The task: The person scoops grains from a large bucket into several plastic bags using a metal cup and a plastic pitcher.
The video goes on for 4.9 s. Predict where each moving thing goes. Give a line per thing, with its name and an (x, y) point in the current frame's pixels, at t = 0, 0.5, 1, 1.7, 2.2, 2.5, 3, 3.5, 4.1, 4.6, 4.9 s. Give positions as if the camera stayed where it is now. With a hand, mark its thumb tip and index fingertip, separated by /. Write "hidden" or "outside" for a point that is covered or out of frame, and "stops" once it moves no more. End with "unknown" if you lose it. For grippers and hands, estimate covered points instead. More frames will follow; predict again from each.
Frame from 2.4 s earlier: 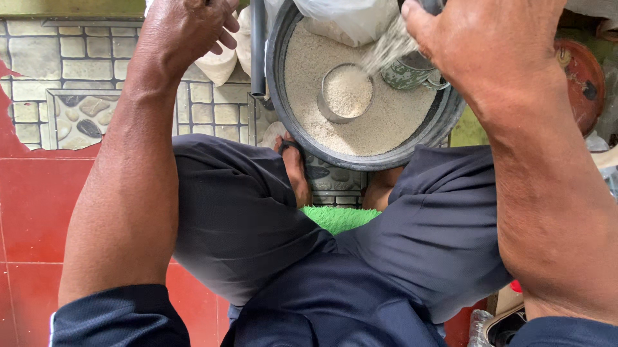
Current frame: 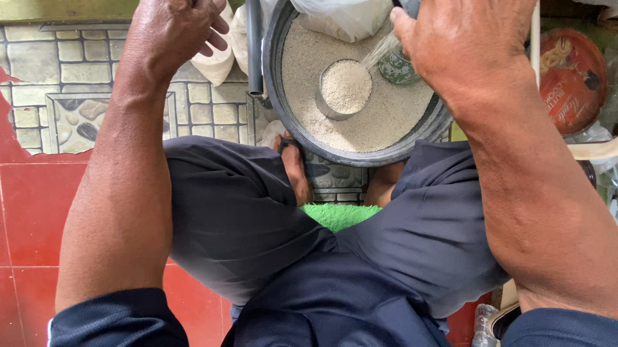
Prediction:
small dark scoop cup: hidden hidden (406, 24) (395, 108) (401, 104) stops
translucent white plastic bag: (343, 15) (343, 15) (343, 15) (343, 15) (343, 15) (343, 15) (355, 1) (354, 4) (349, 12) (347, 21) (346, 34)
left hand: (219, 1)/(224, 20) (216, 2)/(224, 15) outside/(225, 15) outside/(235, 26) outside/(267, 12) outside/(293, 11) (325, 24)/(316, 34) (321, 20)/(322, 19) (326, 31)/(323, 33) (327, 59)/(325, 74) (322, 72)/(323, 76)

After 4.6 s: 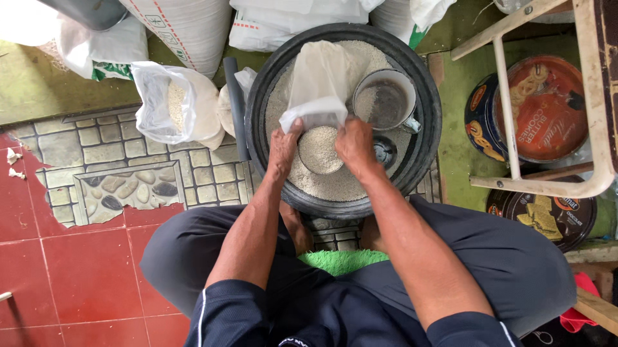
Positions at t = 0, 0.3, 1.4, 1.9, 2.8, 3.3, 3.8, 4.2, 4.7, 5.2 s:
tall metal measuring cup: (321, 149) (321, 149) (338, 149) (342, 149) (362, 150) (362, 145) (358, 143) (364, 139) (367, 137) (380, 127)
translucent white plastic bag: (317, 87) (320, 94) (327, 87) (325, 87) (320, 114) (322, 113) (323, 111) (324, 112) (323, 116) (327, 120)
left hand: (303, 122)/(305, 132) (302, 130)/(306, 130) (316, 114)/(322, 138) (311, 117)/(326, 140) (317, 135)/(346, 145) (325, 135)/(347, 145) (324, 129)/(341, 145) (332, 132)/(348, 147) (331, 136)/(354, 144) (318, 127)/(330, 143)
right hand: (334, 131)/(335, 140) (345, 138)/(342, 151) (369, 119)/(358, 131) (366, 100)/(355, 117) (366, 102)/(363, 112) (380, 94)/(373, 99) (370, 124)/(385, 141) (366, 125)/(403, 133) (356, 127)/(390, 126) (367, 114)/(402, 110)

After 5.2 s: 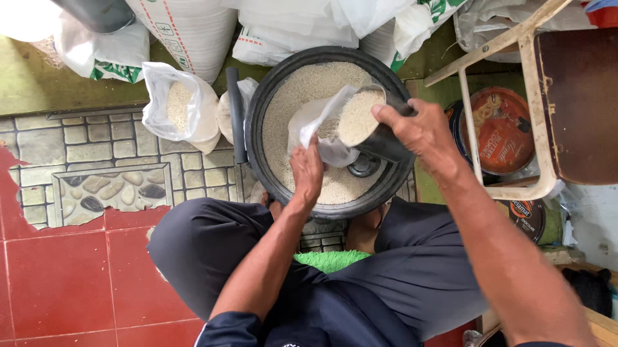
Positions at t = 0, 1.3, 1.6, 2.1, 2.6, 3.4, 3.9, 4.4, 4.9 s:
tall metal measuring cup: (375, 123) (388, 96) (393, 94) (392, 99) (392, 93) (393, 77) (380, 73) (379, 75) (380, 69)
translucent white plastic bag: (321, 125) (320, 115) (321, 119) (322, 129) (315, 113) stops
left hand: (314, 129)/(322, 146) (307, 64)/(305, 77) (332, 86)/(336, 60) (360, 86)/(356, 94) (357, 68)/(350, 85) (292, 104)/(281, 93) (301, 78)/(279, 93) (290, 69)/(300, 69) (292, 80)/(319, 62)
right hand: (364, 113)/(390, 114) (389, 89)/(416, 84) (392, 83)/(399, 85) (394, 92)/(423, 70) (393, 89)/(415, 67) (388, 73)/(414, 62) (371, 70)/(404, 68) (373, 71)/(412, 56) (361, 78)/(402, 45)

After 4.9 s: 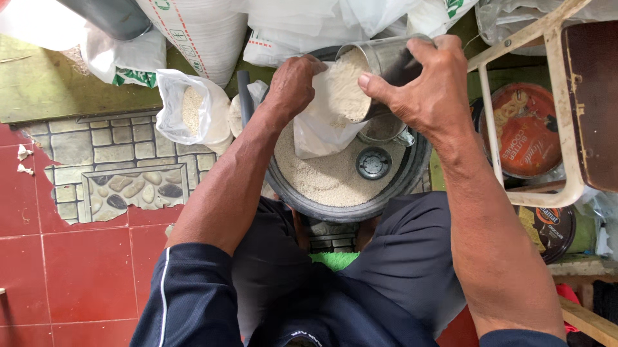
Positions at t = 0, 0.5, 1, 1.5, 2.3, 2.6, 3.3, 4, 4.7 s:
tall metal measuring cup: (384, 73) (393, 63) (393, 57) (387, 55) (389, 55) (385, 53) (382, 51) (387, 47) (390, 46)
translucent white plastic bag: (323, 114) (326, 113) (327, 112) (325, 105) (327, 109) (327, 108) (326, 108) (338, 107) (333, 114)
left hand: (299, 83)/(326, 64) (290, 84)/(320, 58) (304, 89)/(315, 55) (312, 144)/(323, 124) (306, 145)/(315, 144) (308, 144)/(323, 144) (378, 151)/(370, 136) (367, 162)/(369, 162) (318, 68)/(315, 70)
right hand: (364, 83)/(407, 47) (371, 74)/(416, 50) (366, 72)/(414, 43) (360, 69)/(411, 48) (363, 73)/(412, 42) (357, 74)/(407, 42) (354, 74)/(400, 30) (360, 75)/(406, 30) (357, 81)/(406, 34)

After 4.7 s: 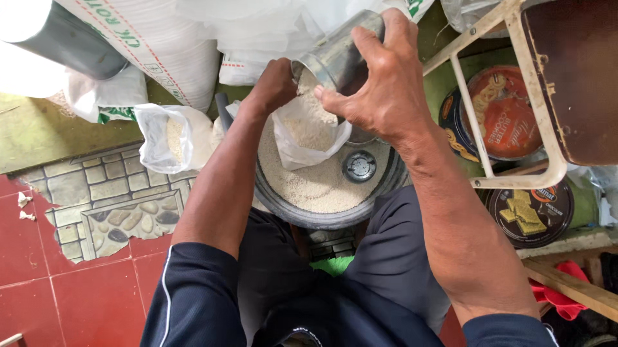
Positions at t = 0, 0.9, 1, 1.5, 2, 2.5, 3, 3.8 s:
tall metal measuring cup: (343, 58) (339, 56) (336, 57) (332, 52) (329, 54) (336, 49) stops
translucent white plastic bag: (309, 125) (305, 123) (304, 124) (302, 125) (296, 128) stops
left hand: (289, 82)/(287, 85) (278, 126)/(270, 119) (270, 132)/(271, 118) (262, 134)/(267, 122) (235, 130)/(236, 136) (213, 148)/(227, 134) (221, 159)/(235, 149) (216, 161)/(228, 144)
right hand: (318, 95)/(356, 45) (317, 96)/(353, 39) (315, 95)/(349, 37) (311, 92)/(345, 31) (309, 94)/(343, 33) (315, 90)/(353, 28) (310, 93)/(343, 28) (310, 88)/(348, 24)

